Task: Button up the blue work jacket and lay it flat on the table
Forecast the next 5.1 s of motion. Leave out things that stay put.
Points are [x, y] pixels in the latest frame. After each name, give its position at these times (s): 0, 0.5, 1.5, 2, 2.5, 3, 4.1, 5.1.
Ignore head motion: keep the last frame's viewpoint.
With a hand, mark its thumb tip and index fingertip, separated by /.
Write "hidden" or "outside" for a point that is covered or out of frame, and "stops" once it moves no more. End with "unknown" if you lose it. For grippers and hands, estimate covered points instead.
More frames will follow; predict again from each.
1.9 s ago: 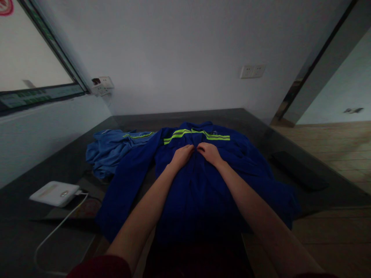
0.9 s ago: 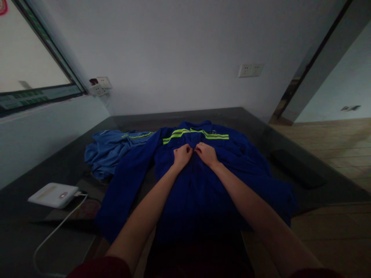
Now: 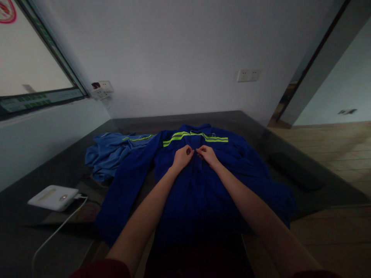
left hand: [193, 151]/[192, 153] [195, 154]/[194, 157] [195, 153]/[193, 153] [196, 152]/[193, 152] [197, 152]/[196, 154] [196, 153]/[196, 158] [161, 168]/[161, 168] [164, 189]/[161, 182]
right hand: [195, 150]/[198, 152] [196, 150]/[197, 153] [196, 149]/[198, 152] [197, 149]/[199, 151] [197, 149]/[199, 151] [197, 150]/[197, 151] [211, 186]/[207, 174] [225, 156]/[223, 159]

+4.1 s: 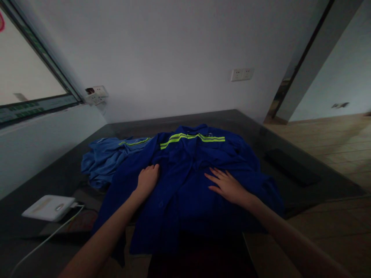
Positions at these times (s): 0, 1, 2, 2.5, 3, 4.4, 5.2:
left hand: [158, 171]/[159, 170] [162, 192]/[159, 185] [181, 199]/[181, 196] [148, 224]/[157, 209] [134, 192]/[126, 196] [127, 226]/[136, 213] [193, 168]/[190, 165]
right hand: [209, 187]/[205, 174] [222, 156]/[220, 158] [219, 168]/[217, 166] [273, 183]/[272, 170] [274, 163]/[268, 158] unknown

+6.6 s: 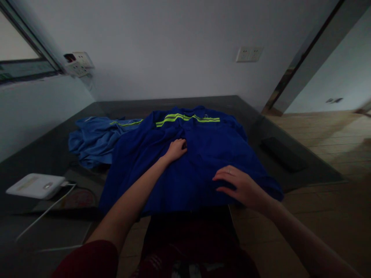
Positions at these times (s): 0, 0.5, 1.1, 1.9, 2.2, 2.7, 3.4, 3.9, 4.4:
right hand: [218, 184]/[213, 179] [220, 187]/[212, 181] [215, 207]/[209, 207] [195, 155]/[188, 155] [193, 152]/[189, 150] [195, 138]/[193, 136] [193, 141]/[191, 140] [192, 142]/[190, 140] [192, 145]/[191, 144]

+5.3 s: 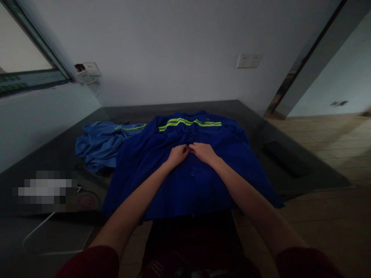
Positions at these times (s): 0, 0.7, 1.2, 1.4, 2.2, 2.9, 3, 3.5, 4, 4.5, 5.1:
left hand: [189, 150]/[188, 152] [191, 146]/[190, 151] [190, 146]/[189, 150] [191, 146]/[190, 150] [192, 150]/[189, 151] [191, 147]/[192, 148] [191, 150]/[192, 151] [189, 149]/[190, 149] [187, 174]/[188, 175] [193, 178]/[194, 174] [195, 178]/[193, 178]
right hand: [191, 151]/[190, 150] [192, 147]/[194, 149] [193, 144]/[196, 147] [193, 144]/[197, 146] [193, 145]/[196, 147] [192, 144]/[196, 146] [192, 146]/[196, 148] [194, 145]/[197, 148] [194, 177]/[197, 174] [201, 179]/[199, 175] [204, 177]/[201, 174]

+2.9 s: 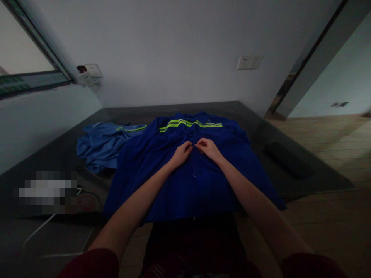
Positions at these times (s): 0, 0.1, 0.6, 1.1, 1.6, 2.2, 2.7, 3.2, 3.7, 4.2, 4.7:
left hand: [192, 148]/[193, 149] [192, 152]/[193, 152] [191, 150]/[191, 150] [188, 175]/[189, 176] [195, 180]/[195, 176] [197, 179]/[194, 179] [192, 175]/[194, 179] [196, 179]/[194, 179] [198, 174]/[198, 174] stops
right hand: [194, 146]/[197, 147] [194, 147]/[197, 149] [196, 146]/[198, 150] [195, 178]/[198, 176] [202, 181]/[200, 177] [206, 179]/[202, 176] [204, 177]/[204, 176] [205, 173]/[206, 175] [201, 179]/[204, 174] [202, 180]/[205, 176] [208, 175]/[207, 174]

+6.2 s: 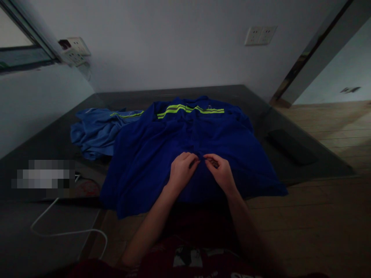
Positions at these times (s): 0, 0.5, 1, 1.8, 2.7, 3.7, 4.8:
right hand: [206, 161]/[202, 158] [205, 161]/[200, 159] [205, 160]/[202, 161] [203, 162]/[204, 164] [203, 162]/[205, 165] [204, 161]/[202, 160] [205, 160]/[204, 162]

